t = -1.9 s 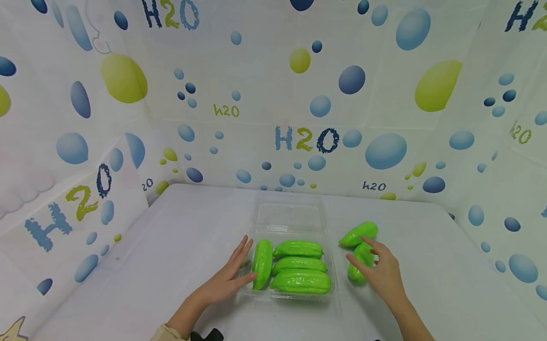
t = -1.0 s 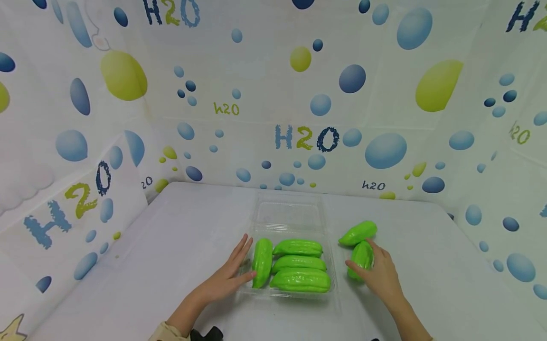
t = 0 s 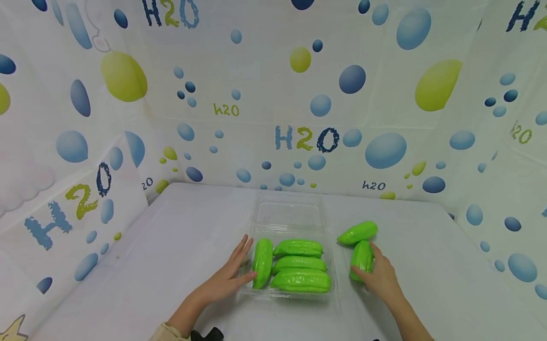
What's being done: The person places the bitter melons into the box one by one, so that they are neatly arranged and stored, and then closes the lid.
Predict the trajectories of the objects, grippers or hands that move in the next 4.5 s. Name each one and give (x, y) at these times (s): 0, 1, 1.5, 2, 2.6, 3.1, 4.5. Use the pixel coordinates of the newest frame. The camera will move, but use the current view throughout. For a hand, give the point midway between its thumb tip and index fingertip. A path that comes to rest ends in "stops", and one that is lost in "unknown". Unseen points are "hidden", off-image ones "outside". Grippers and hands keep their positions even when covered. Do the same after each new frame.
green bitter melon: (362, 260) (359, 251) (353, 247) (345, 245) (333, 244) (322, 246) (291, 249)
right hand: (356, 256) (354, 249) (348, 244) (340, 241) (327, 242) (316, 243) (285, 246)

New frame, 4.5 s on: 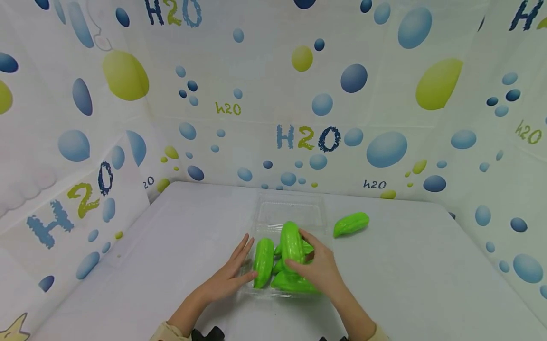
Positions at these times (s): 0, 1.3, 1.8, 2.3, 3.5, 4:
green bitter melon: (292, 248) (277, 252) (275, 254) stops
right hand: (286, 245) (270, 247) (267, 247) (268, 249) (296, 231) (315, 225)

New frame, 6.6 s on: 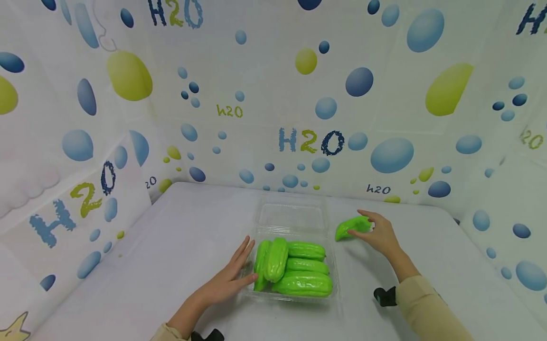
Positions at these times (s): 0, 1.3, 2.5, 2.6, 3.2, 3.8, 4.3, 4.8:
right hand: (346, 222) (345, 226) (350, 229) (350, 229) (356, 229) (361, 226) (362, 226) (356, 227)

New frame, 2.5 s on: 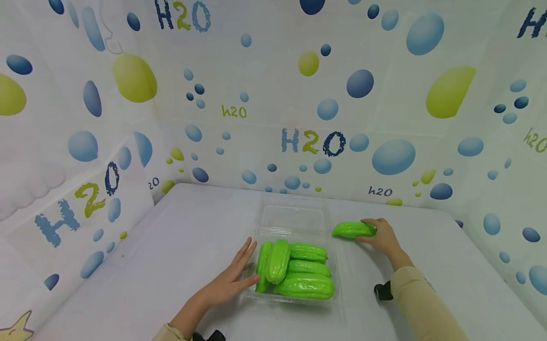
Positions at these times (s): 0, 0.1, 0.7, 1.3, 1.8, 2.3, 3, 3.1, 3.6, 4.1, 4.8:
green bitter melon: (354, 229) (354, 229) (360, 229) (364, 225) (364, 226) (359, 227) (346, 229) (343, 230) (336, 238) (329, 245) (321, 248)
right hand: (352, 230) (352, 230) (359, 230) (363, 226) (364, 227) (359, 228) (345, 231) (343, 232) (334, 240) (325, 245) (318, 248)

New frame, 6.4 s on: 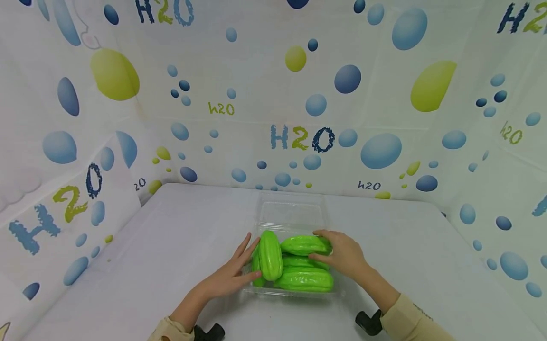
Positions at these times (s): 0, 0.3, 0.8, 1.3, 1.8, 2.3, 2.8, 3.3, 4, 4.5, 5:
left hand: (254, 253) (256, 253) (253, 250) (243, 231) (247, 217) (245, 214) (249, 215) (249, 214) (248, 213) (246, 218) (243, 225)
right hand: (304, 245) (305, 245) (311, 239) (320, 226) (324, 216) (327, 216) (324, 218) (324, 215) (328, 213) (329, 221) (332, 232)

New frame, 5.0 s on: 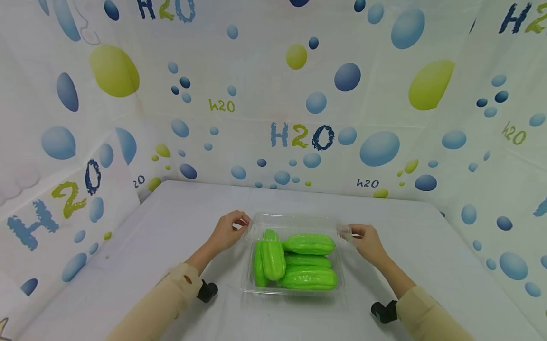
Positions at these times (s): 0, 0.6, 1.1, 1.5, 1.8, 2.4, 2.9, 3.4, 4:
left hand: (243, 225) (244, 229) (245, 231) (245, 232) (243, 238) (240, 257) (241, 274) (243, 276) (245, 278)
right hand: (333, 232) (334, 236) (332, 240) (332, 246) (332, 247) (334, 251) (339, 266) (336, 289) (339, 287)

